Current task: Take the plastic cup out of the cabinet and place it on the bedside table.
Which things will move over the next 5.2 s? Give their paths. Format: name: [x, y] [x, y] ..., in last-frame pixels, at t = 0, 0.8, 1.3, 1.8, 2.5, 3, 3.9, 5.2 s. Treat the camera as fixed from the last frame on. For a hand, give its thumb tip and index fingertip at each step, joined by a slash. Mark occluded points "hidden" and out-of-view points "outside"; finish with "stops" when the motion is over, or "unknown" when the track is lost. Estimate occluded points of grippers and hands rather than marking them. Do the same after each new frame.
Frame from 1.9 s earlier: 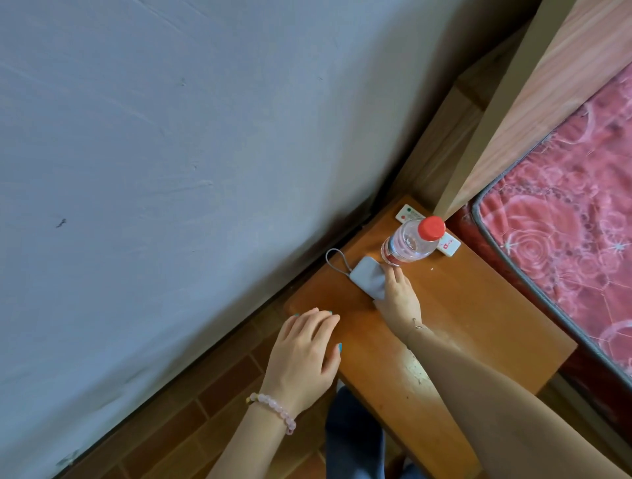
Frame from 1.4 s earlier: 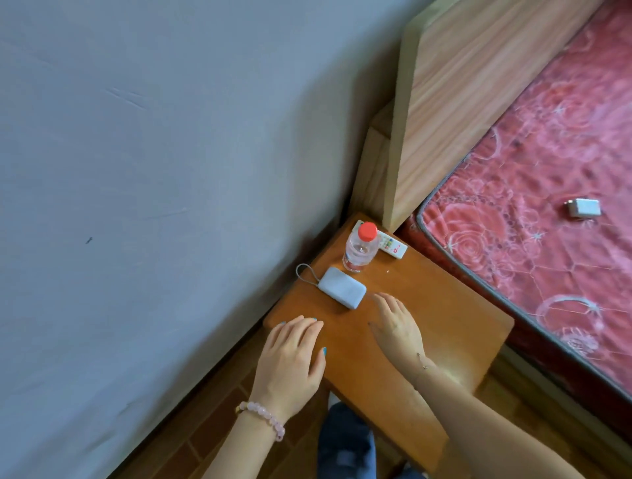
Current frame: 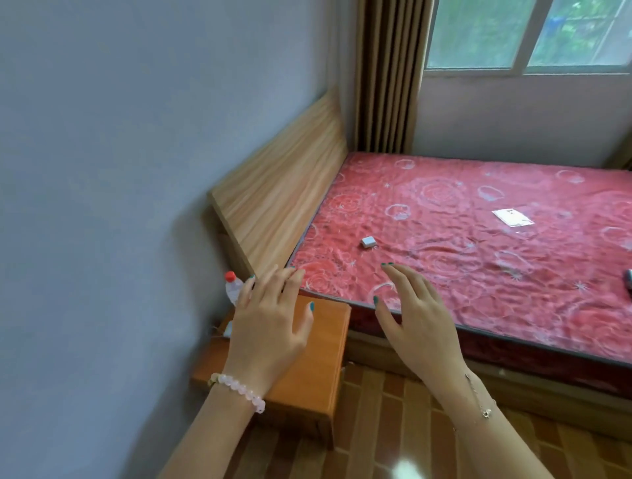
left hand: [306, 303]/[301, 274] [458, 471]/[470, 401] unknown
right hand: [376, 296]/[385, 267] outside unknown

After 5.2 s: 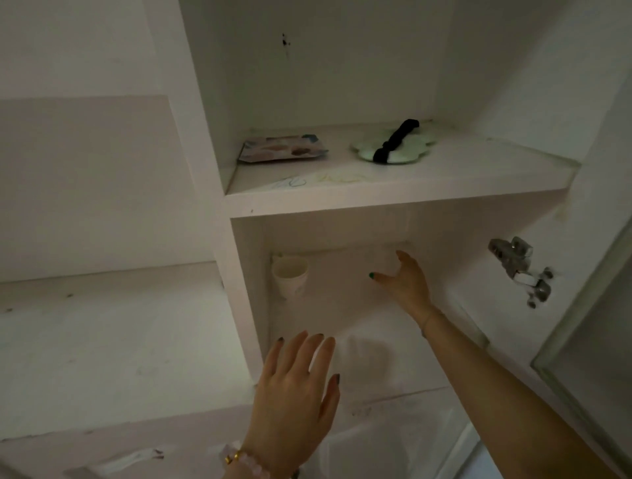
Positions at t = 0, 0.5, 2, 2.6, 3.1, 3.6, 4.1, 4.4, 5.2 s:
clear plastic cup: hidden [382, 265] [345, 461] outside hidden hidden hidden hidden hidden
left hand: [334, 374]/[330, 343] [348, 364]/[338, 335] [265, 454]/[307, 425] outside unknown
right hand: [369, 272]/[399, 251] [368, 262]/[388, 247] outside/[357, 449] outside unknown

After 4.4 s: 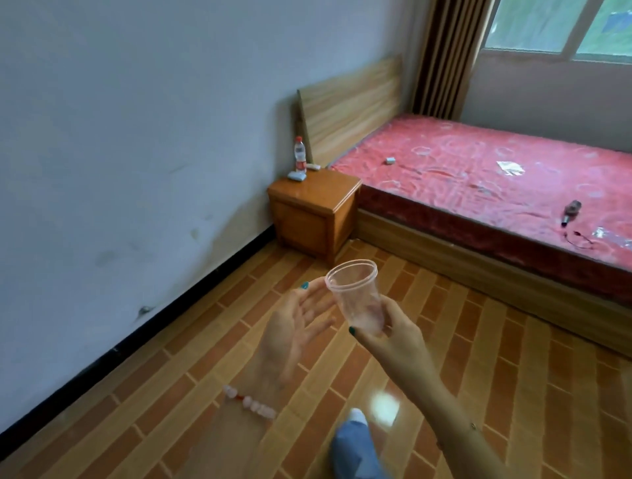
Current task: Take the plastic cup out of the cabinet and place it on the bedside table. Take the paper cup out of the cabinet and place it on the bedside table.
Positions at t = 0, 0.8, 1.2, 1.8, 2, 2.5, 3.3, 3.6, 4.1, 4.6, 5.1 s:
clear plastic cup: [357, 296] [325, 171] [302, 145] [294, 140] [295, 144] [295, 160] [290, 178] stops
left hand: [304, 286]/[330, 279] [295, 168]/[308, 168] [280, 141]/[290, 141] [277, 132]/[285, 134] [282, 133]/[287, 137] [282, 144]/[280, 144] [282, 158]/[279, 161] [283, 153]/[280, 157] [285, 133]/[283, 134] [280, 113]/[280, 113] [309, 101]/[314, 97]
right hand: [348, 327]/[361, 296] [325, 187]/[328, 175] [302, 158]/[304, 147] [292, 149]/[296, 143] [293, 150]/[296, 147] [293, 163]/[296, 164] [289, 181]/[290, 177] [297, 179]/[298, 173] [301, 139]/[304, 132] [305, 113]/[311, 107] [330, 104]/[342, 98]

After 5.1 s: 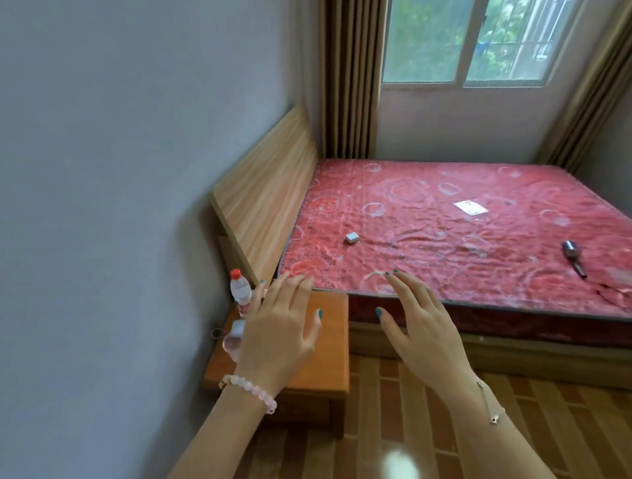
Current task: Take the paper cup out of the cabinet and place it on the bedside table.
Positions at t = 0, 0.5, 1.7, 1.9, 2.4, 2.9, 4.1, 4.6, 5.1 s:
left hand: [315, 310]/[310, 281] [582, 378]/[559, 332] unknown
right hand: [379, 309]/[387, 275] outside unknown

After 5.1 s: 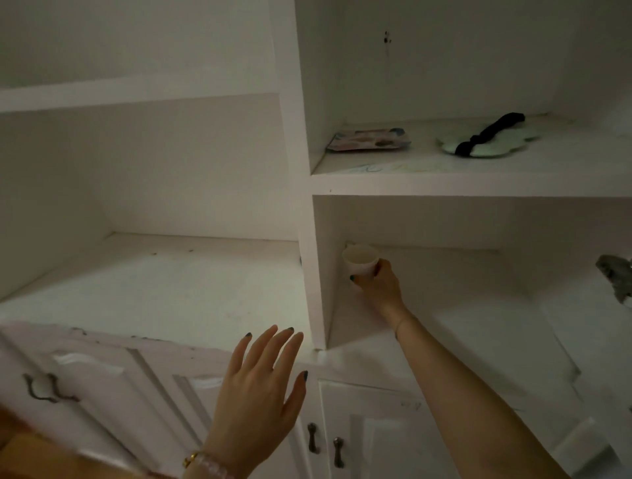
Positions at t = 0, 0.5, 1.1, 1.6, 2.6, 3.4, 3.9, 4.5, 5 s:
white paper cup: [361, 266] [387, 304] [310, 397] outside hidden hidden hidden hidden hidden
left hand: [303, 365]/[295, 345] [310, 374]/[306, 344] [229, 416]/[256, 379] outside unknown
right hand: [350, 277]/[367, 261] [378, 314]/[395, 298] [303, 417]/[319, 376] outside unknown

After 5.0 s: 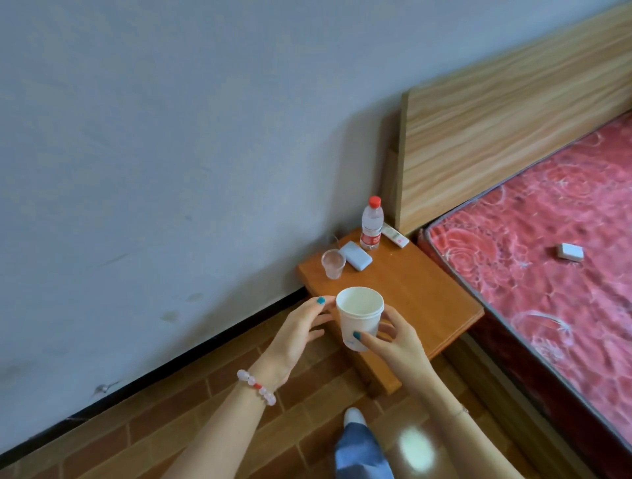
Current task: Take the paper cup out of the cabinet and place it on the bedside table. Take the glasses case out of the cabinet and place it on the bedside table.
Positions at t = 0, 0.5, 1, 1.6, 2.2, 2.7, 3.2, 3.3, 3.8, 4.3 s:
white paper cup: [359, 317] [361, 281] [352, 285] [352, 286] [352, 286] [352, 286] [352, 286] [352, 286] hidden hidden
left hand: [323, 298]/[339, 294] [318, 269]/[311, 256] [313, 275]/[305, 257] [314, 268]/[306, 250] [332, 233]/[331, 196] [367, 296]/[385, 253] outside outside unknown
right hand: [355, 328]/[367, 299] [351, 287]/[368, 273] [345, 292]/[357, 276] [367, 292]/[380, 266] [382, 251]/[410, 217] [418, 352]/[486, 318] unknown

